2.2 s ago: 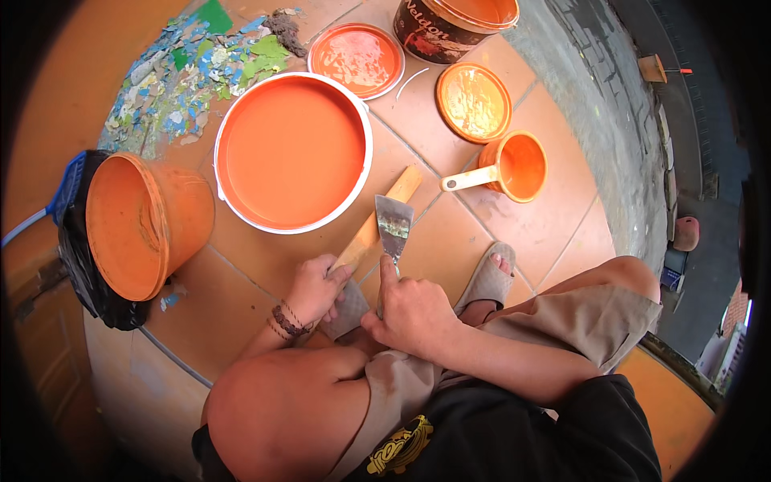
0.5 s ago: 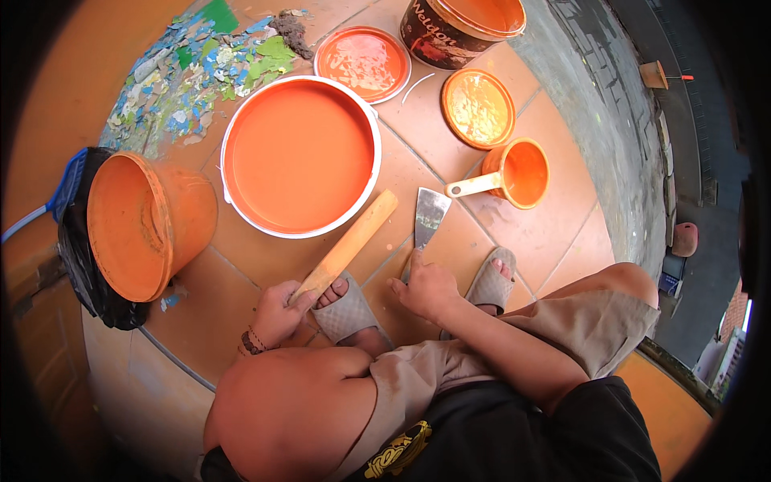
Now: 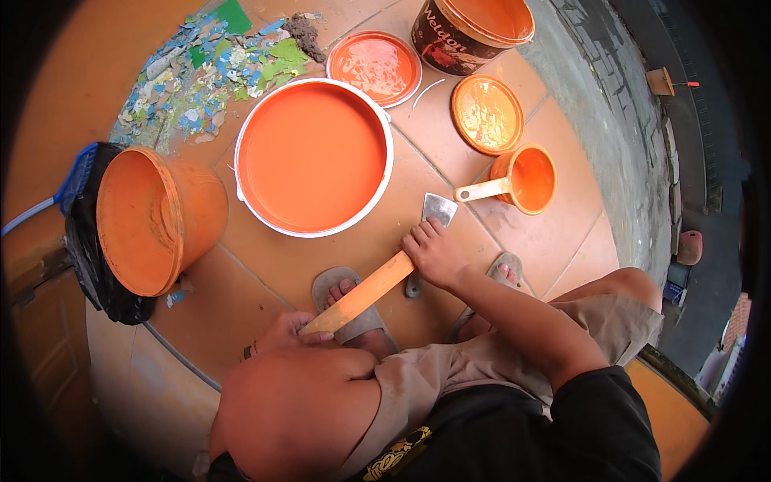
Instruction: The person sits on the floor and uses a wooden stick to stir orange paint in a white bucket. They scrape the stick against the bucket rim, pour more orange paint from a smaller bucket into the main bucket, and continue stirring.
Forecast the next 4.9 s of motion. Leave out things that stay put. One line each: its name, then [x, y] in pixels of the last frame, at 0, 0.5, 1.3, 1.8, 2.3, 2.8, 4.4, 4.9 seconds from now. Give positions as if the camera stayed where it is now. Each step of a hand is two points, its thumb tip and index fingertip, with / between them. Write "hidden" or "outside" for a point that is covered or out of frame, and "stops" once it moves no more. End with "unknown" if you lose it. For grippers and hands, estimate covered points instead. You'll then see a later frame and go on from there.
wooden stirring stick: [355, 302] [351, 319] [308, 306] [276, 311] [280, 300] stops
empty orange bucket: [158, 221] [158, 221] [158, 221] [158, 221] [158, 221] [142, 183] [149, 139] [149, 139]
white-rimmed bucket of orange paint: [313, 158] [313, 158] [313, 158] [313, 158] [313, 158] [313, 158] [311, 158] [348, 176]
left hand: [330, 337]/[326, 339] [332, 349]/[324, 337] [262, 324]/[265, 313] [276, 353]/[270, 354] [139, 281]/[156, 263] [147, 258]/[142, 253] [264, 193]/[270, 150] [298, 205]/[301, 173]
right hand: [411, 250]/[408, 238] [424, 280]/[423, 264] [531, 321]/[533, 312] [477, 367]/[468, 347] [470, 331]/[482, 322] [464, 312]/[474, 301] unknown

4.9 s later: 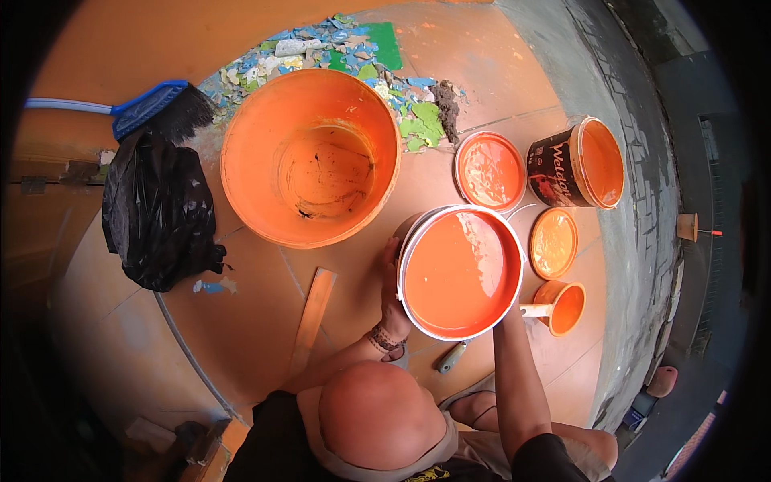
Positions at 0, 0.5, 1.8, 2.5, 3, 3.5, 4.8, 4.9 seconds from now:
wooden stirring stick: [307, 331] [307, 331] [212, 322] [498, 83] [692, 294] [709, 324] [594, 236] [585, 230]
empty orange bucket: [311, 159] [311, 159] [311, 159] [311, 159] [311, 159] [311, 159] [313, 177] [313, 175]
white-rimmed bucket of orange paint: [459, 272] [463, 302] [471, 306] [471, 306] [471, 306] [467, 305] [469, 244] [469, 244]
left hand: [401, 275]/[404, 242] [399, 296]/[407, 277] [219, 372]/[215, 368] [589, 319]/[588, 320] [471, 320]/[444, 328] [431, 304]/[455, 284] [315, 240]/[323, 239] [315, 236]/[321, 237]

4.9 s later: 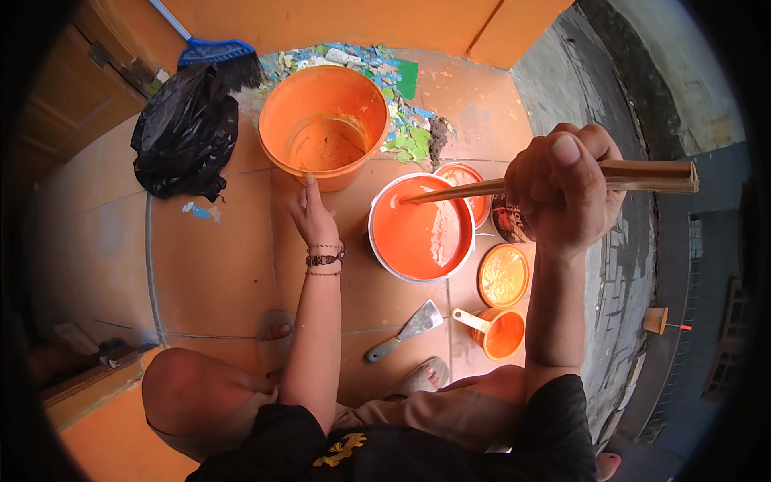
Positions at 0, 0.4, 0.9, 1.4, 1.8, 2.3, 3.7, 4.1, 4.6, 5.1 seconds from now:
wooden stirring stick: [500, 186] [482, 163] [496, 179] [481, 200] [442, 171] [448, 137] [458, 142] [478, 180] [468, 189] [468, 177]
left hand: [306, 175]/[308, 188] [307, 161]/[308, 167] [320, 200]/[327, 197] [338, 220]/[351, 216] [328, 219]/[335, 213] [405, 93]/[453, 105] [426, 102]/[463, 123] [470, 129]/[491, 165] [465, 137]/[480, 177] [475, 139]/[487, 160]
right hand: [555, 134]/[564, 169] [445, 145]/[459, 163] [486, 136]/[487, 154] [485, 152]/[481, 165] [417, 151]/[418, 164] [415, 125]/[414, 127] [451, 78]/[448, 135] [491, 88]/[481, 130] [519, 110]/[495, 141] [472, 104]/[467, 145]

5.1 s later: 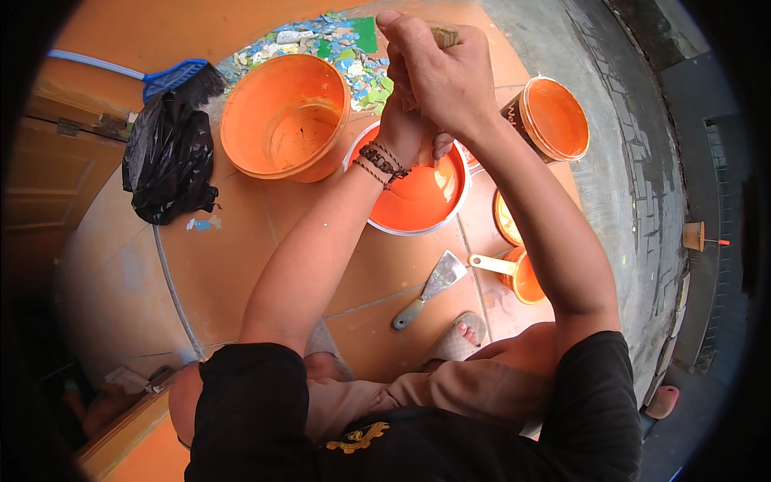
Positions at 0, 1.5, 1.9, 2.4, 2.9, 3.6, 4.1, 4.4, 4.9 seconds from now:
wooden stirring stick: [425, 108] [435, 117] [406, 127] [434, 118] [422, 115] [418, 131] [419, 115] [409, 124] [443, 135]
left hand: [426, 67]/[450, 85] [433, 76]/[455, 95] [398, 86]/[422, 108] [442, 83]/[452, 101] [422, 68]/[442, 77] [411, 88]/[435, 113] [427, 83]/[438, 106] [399, 87]/[426, 122] [432, 104]/[454, 129]
right hand: [384, 25]/[403, 72] [390, 16]/[402, 66] [384, 22]/[384, 73] [390, 26]/[413, 73] [387, 10]/[391, 60] [404, 9]/[397, 62] [441, 10]/[426, 55] [399, 17]/[401, 70] [413, 43]/[407, 78]

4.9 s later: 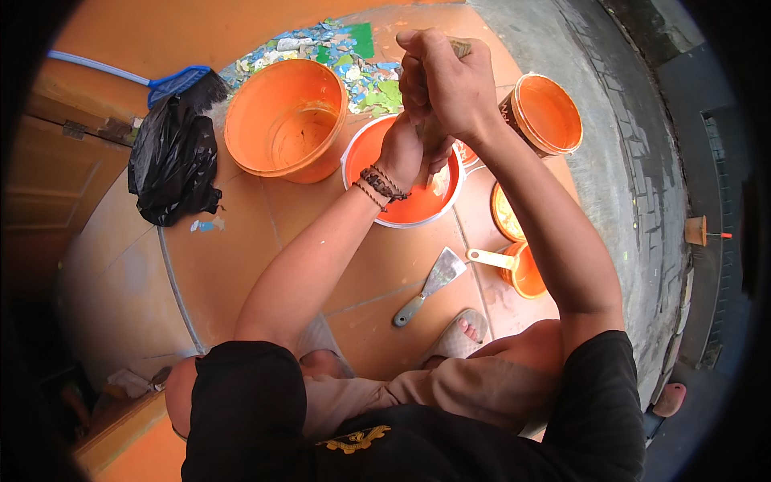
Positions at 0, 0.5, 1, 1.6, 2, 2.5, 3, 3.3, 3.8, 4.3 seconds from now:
wooden stirring stick: [432, 127] [421, 92] [429, 128] [417, 94] [435, 128] [411, 108] [434, 98] [402, 105] [443, 123] [404, 94]
left hand: [423, 100]/[445, 123] [419, 63]/[429, 85] [420, 113]/[429, 139] [403, 79]/[420, 106] [423, 113]/[434, 139] [395, 82]/[414, 99] [430, 83]/[436, 101] [386, 96]/[396, 106] [414, 100]/[444, 113] [391, 66]/[403, 76]
right hand: [399, 41]/[396, 74] [389, 16]/[394, 52] [420, 44]/[419, 91] [414, 26]/[414, 67] [416, 49]/[404, 78] [398, 25]/[391, 66] [403, 25]/[409, 71] [365, 48]/[367, 91] [398, 49]/[408, 89] [368, 30]/[373, 62]

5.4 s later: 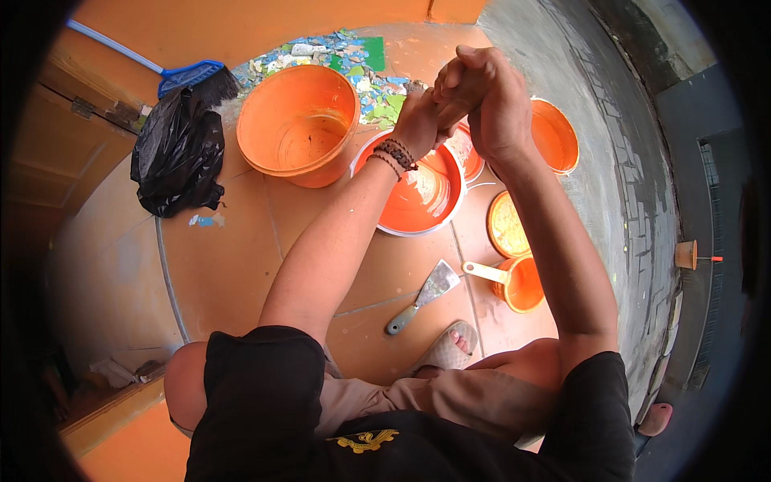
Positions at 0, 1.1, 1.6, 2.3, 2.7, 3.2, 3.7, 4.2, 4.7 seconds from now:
wooden stirring stick: [446, 120] [431, 124] [462, 122] [456, 125] [410, 130] [442, 118] [427, 146] [427, 120] [454, 138]
left hand: [437, 86]/[448, 120] [421, 100]/[436, 130] [450, 91]/[465, 122] [431, 94]/[458, 119] [391, 104]/[416, 130] [425, 88]/[441, 108] [407, 120]/[431, 141] [404, 88]/[427, 115] [427, 105]/[459, 133]
right hand: [469, 47]/[447, 75] [446, 53]/[429, 83] [469, 46]/[462, 86] [448, 48]/[446, 90] [398, 54]/[399, 100] [417, 53]/[413, 89] [410, 79]/[406, 118] [424, 55]/[407, 83] [443, 59]/[440, 99]

